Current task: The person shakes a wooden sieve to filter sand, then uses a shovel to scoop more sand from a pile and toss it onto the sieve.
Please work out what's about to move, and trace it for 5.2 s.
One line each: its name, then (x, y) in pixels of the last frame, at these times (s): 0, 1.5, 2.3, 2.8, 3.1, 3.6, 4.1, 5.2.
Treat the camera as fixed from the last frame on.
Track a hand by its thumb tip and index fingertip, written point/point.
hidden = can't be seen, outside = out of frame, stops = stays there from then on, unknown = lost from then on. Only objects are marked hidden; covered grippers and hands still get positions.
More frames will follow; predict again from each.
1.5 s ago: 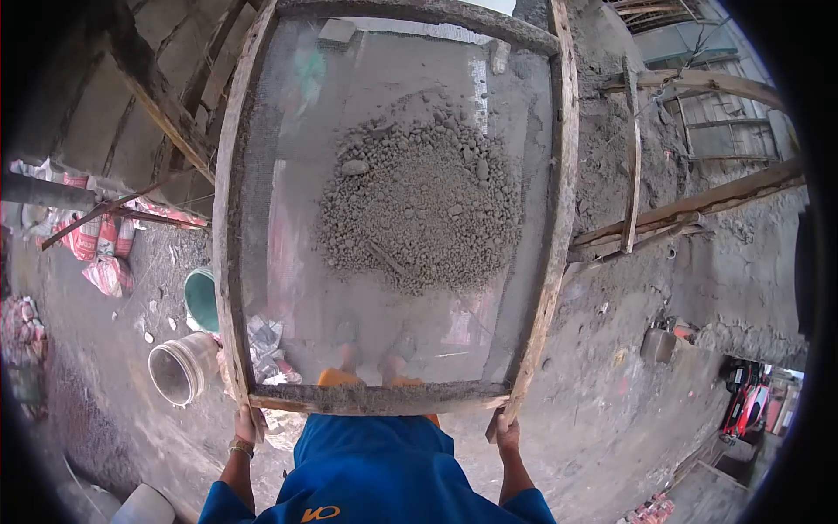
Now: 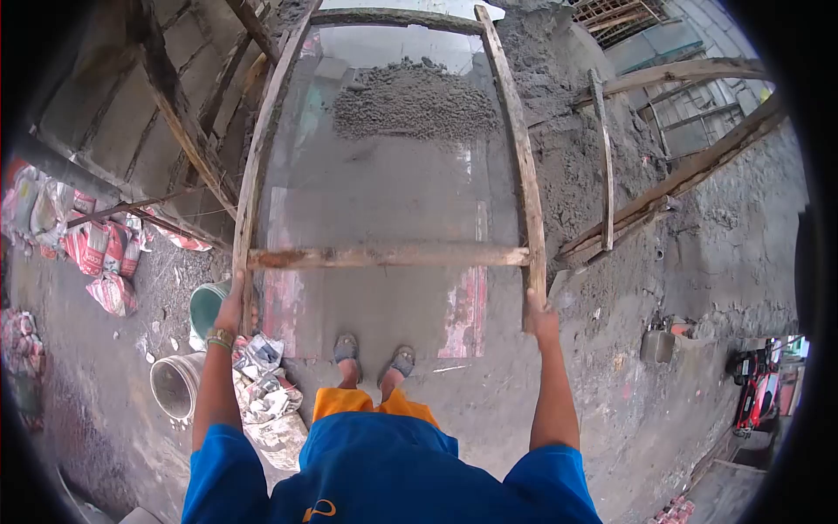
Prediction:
wooden-framed mesh sieve: (393, 131) (384, 126) (385, 208) (453, 139) (439, 125) (414, 101) (376, 215) (378, 207)
left hand: (238, 273)/(251, 300) (241, 260)/(257, 290) (250, 389)/(267, 400) (224, 219)/(239, 237) unknown
right hand: (531, 290)/(538, 302) (523, 269)/(534, 288) (499, 394)/(502, 390) (565, 246)/(562, 272) unknown

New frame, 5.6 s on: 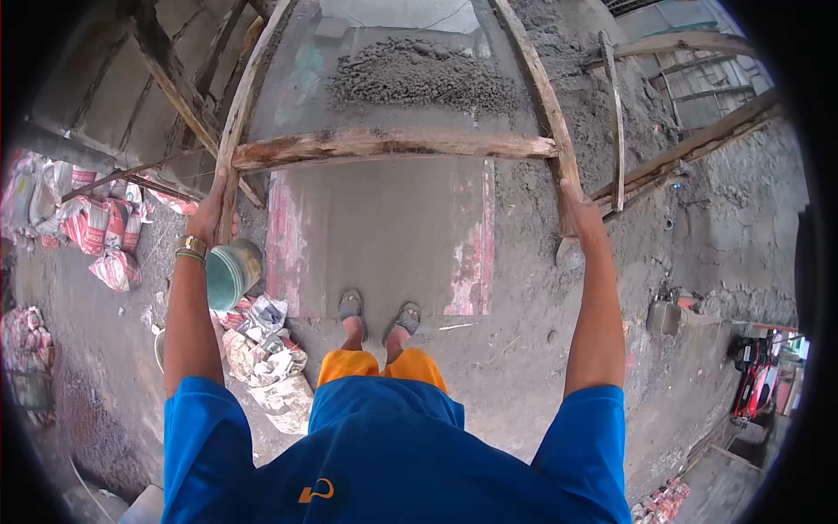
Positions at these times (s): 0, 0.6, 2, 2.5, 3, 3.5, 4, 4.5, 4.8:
wooden-framed mesh sieve: (397, 63) (399, 125) (403, 80) outside outside outside (369, 46) (355, 94) (315, 97)
left hand: (225, 177)/(237, 213) (250, 305)/(267, 326) (256, 284)/(276, 303) (238, 1)/(240, 22) outside (251, 69)/(260, 78) (252, 225)/(263, 230) (242, 286)/(252, 288) (236, 295)/(247, 294)
right hand: (562, 187)/(568, 207) (518, 309)/(522, 312) (533, 270)/(534, 272) (543, 6)/(555, 28) outside (558, 88)/(561, 94) (552, 177)/(571, 156) outside unknown

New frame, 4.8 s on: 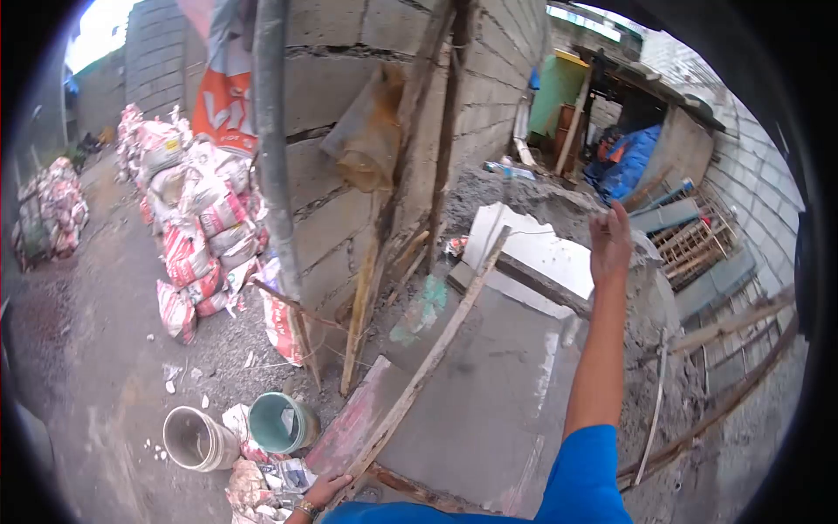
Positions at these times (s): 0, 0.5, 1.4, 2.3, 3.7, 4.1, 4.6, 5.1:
wooden-framed mesh sieve: (498, 386) (503, 366) (525, 378) (509, 382) (547, 355) stops
metal shovel with D-handle: (649, 475) (649, 475) (649, 475) (649, 475) (649, 475) (646, 482) (663, 517) outside
thin hanging wire: (576, 216) (548, 372) (636, 418) (576, 369) stops
left hand: (348, 475)/(350, 477) (369, 453)/(369, 455) (394, 440)/(397, 448) (372, 425)/(371, 436) (643, 500)/(652, 485) (687, 449)/(692, 434) (704, 510)/(711, 499) outside
right hand: (614, 214)/(612, 204) (527, 360)/(527, 353) (567, 456)/(561, 453) (550, 506)/(573, 494) outside outside (707, 520)/(718, 504) unknown

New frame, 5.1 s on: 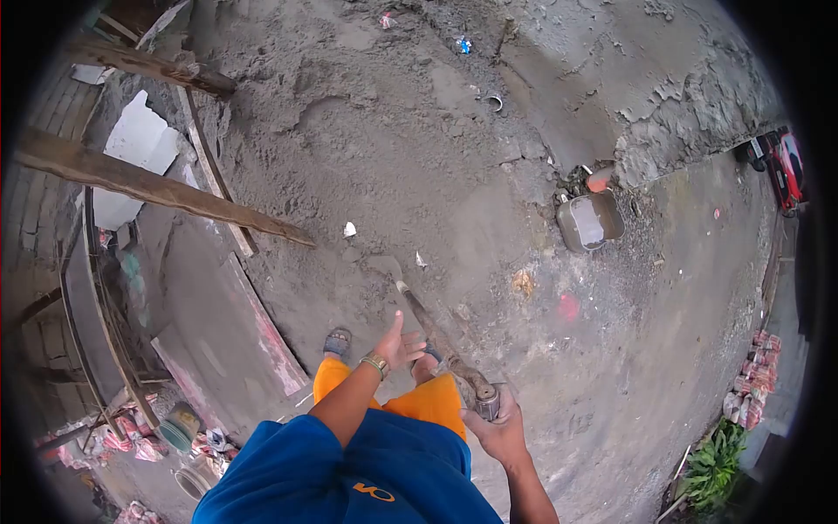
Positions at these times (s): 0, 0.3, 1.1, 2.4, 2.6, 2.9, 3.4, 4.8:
metal shovel with D-handle: (429, 327) (456, 343) (413, 256) hidden hidden hidden hidden (404, 392)
left hand: (403, 312)/(408, 323) (460, 318)/(467, 329) (416, 197)/(414, 201) unknown
right hand: (458, 414)/(476, 400) (549, 444)/(561, 433) (500, 341)/(482, 350) unknown

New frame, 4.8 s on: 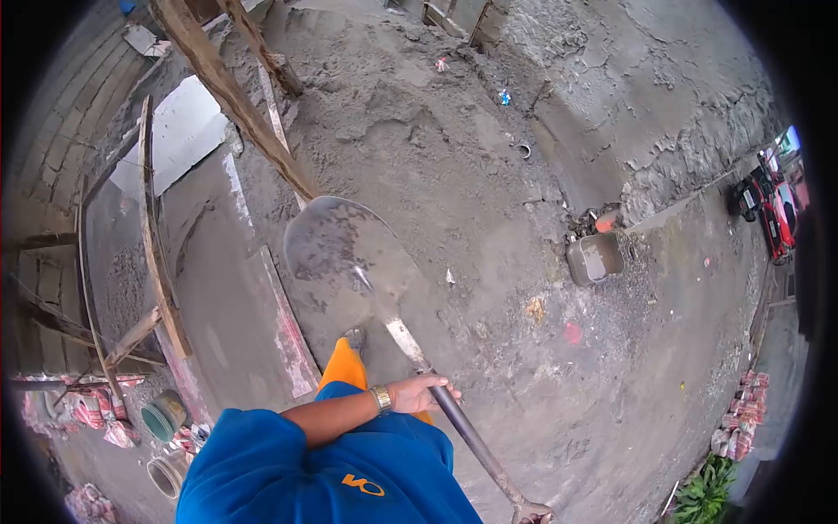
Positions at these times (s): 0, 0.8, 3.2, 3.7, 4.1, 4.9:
metal shovel with D-handle: (435, 386) (408, 291) (303, 253) (159, 254) (165, 279) (270, 316)
left hand: (442, 374)/(448, 383) (421, 238)/(419, 241) (202, 215)/(206, 224) (105, 237)/(106, 243) (107, 262)/(97, 273) (222, 321)/(226, 323)
right hand: (546, 514)/(533, 515) (481, 350)/(466, 355) (363, 351)/(381, 365) (167, 215)/(174, 226) (189, 282)/(182, 293) (459, 370)/(456, 364)

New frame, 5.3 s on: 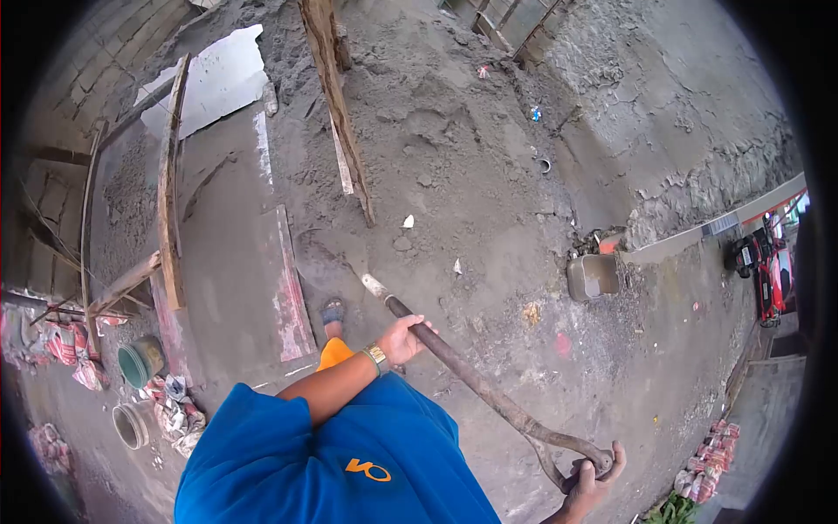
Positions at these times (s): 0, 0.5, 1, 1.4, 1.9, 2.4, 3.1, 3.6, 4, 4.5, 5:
wooden-framed mesh sieve: (131, 203) (131, 203) (131, 203) (131, 203) (131, 203) (131, 203) (131, 203) (135, 196) (115, 208) (100, 228) (104, 226)
metal shovel with D-handle: (426, 337) (393, 270) (362, 201) stops
thin hanging wire: (105, 235) (105, 235) (105, 235) (105, 235) (105, 235) (105, 235) (105, 235) (107, 176) (99, 174) (67, 171) hidden
left hand: (422, 315)/(425, 319) (357, 277)/(369, 275) (223, 394)/(222, 395) (289, 453)/(292, 448) (233, 459)/(233, 453) (207, 461)/(208, 458) (100, 356)/(100, 352) (105, 315)/(116, 316) (90, 329)/(99, 331) (79, 344)/(88, 345) (86, 339)/(94, 344)
right hand: (590, 457)/(616, 442) (360, 270)/(367, 243) (307, 164)/(299, 142) (352, 347)/(354, 334) (341, 355)/(340, 355) (201, 380)/(207, 377) (95, 271)/(102, 257) (104, 265)/(110, 263) (99, 280)/(106, 279) (82, 314)/(90, 314) unknown

